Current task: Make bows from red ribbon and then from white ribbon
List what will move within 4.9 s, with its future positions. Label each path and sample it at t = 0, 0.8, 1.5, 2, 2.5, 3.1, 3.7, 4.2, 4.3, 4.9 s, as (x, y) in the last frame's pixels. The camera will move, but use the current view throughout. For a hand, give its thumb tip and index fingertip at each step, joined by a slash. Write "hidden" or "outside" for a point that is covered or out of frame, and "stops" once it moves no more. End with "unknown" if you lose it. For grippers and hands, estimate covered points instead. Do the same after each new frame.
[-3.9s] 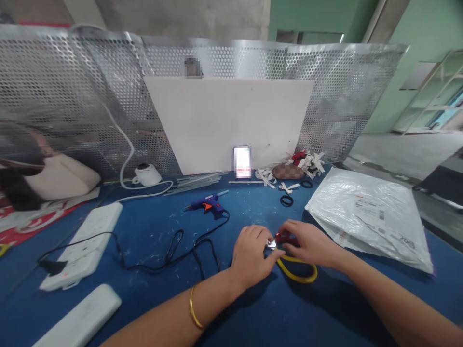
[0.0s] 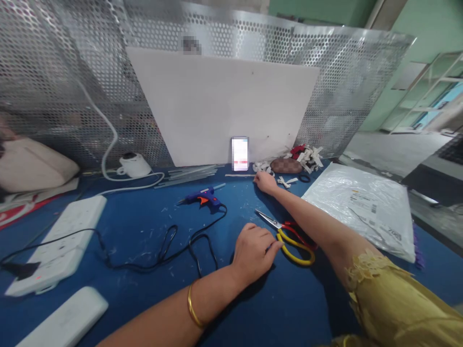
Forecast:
white plastic mailer bag: (362, 206) (362, 206) (362, 206) (362, 206) (362, 206) (364, 208) (375, 205) (370, 201) (372, 202) (368, 207)
red ribbon: hidden hidden hidden hidden hidden hidden (367, 214) (345, 204) (344, 205) (351, 237)
left hand: (282, 243)/(275, 251) (283, 244)/(274, 251) (281, 244)/(274, 250) (282, 244)/(274, 252) (282, 243)/(273, 252) (289, 242)/(287, 243) (339, 229)/(339, 223) (335, 223)/(348, 199) (334, 224)/(347, 200) (351, 246)/(358, 242)
right hand: (255, 180)/(255, 180) (248, 186)/(249, 186) (268, 198)/(263, 200) (301, 204)/(296, 201) (293, 204)/(293, 207) (363, 248)/(350, 236) (389, 233)/(384, 209) (354, 208)/(350, 197) (353, 207)/(347, 197) (362, 240)/(352, 238)

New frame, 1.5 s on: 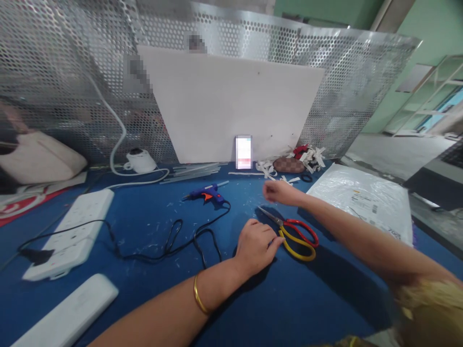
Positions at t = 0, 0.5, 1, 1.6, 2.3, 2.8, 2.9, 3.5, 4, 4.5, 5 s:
white plastic mailer bag: (362, 202) (362, 202) (362, 202) (362, 207) (372, 204) (368, 201) (370, 201) (365, 207) stops
red ribbon: hidden hidden hidden hidden (367, 213) (345, 203) (344, 204) (350, 235) (312, 217) (251, 243) (256, 250)
left hand: (282, 239)/(275, 246) (283, 240)/(276, 248) (283, 239)/(274, 247) (291, 238)/(288, 239) (339, 227)/(338, 221) (336, 221)/(349, 198) (334, 222)/(347, 199) (350, 243)/(357, 239) (312, 214)/(306, 223) (228, 209)/(230, 212) (261, 219)/(268, 220)
right hand: (270, 196)/(265, 198) (303, 202)/(298, 199) (294, 202)/(295, 205) (361, 246)/(350, 234) (387, 232)/(383, 208) (354, 207)/(350, 197) (353, 206)/(347, 196) (361, 238)/(351, 236) (344, 231)/(338, 236) (350, 228)/(344, 228) (282, 247)/(273, 236)

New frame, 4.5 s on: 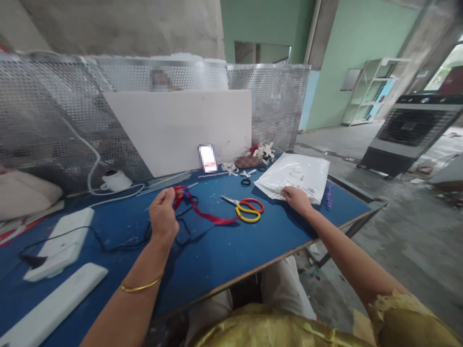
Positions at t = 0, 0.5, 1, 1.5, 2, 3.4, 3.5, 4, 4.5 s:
red ribbon: (203, 214) (204, 216) (212, 214) (219, 215) (218, 211) (219, 209) (219, 208) (219, 208) (217, 213)
left hand: (176, 190)/(180, 192) (203, 194)/(207, 193) (195, 197)/(197, 198) (213, 203)/(212, 195) (211, 204)/(213, 208) (215, 204)/(216, 206) (214, 204)/(215, 206) (213, 203)/(215, 205) (216, 204)/(215, 210)
right hand: (283, 194)/(281, 196) (215, 206)/(214, 203) (219, 202)/(218, 202) (218, 204)/(218, 206) (218, 202)/(221, 207) (220, 195)/(222, 202) (221, 192)/(221, 199) (219, 202)/(221, 204) (218, 208)/(220, 209)

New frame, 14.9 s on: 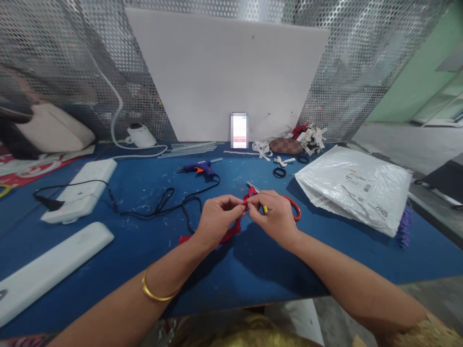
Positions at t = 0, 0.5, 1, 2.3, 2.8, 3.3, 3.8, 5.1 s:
left hand: (248, 208)/(246, 208) (248, 207)/(246, 208) (247, 205)/(246, 206) (244, 199)/(245, 205) (245, 203)/(245, 207) (246, 204)/(245, 210) (244, 201)/(242, 207) (243, 197)/(242, 203)
right hand: (252, 204)/(248, 210) (250, 202)/(247, 205) (251, 202)/(247, 207) (250, 204)/(244, 205) (250, 204)/(244, 205) (250, 202)/(247, 205) (249, 200)/(246, 203) (261, 190)/(263, 203)

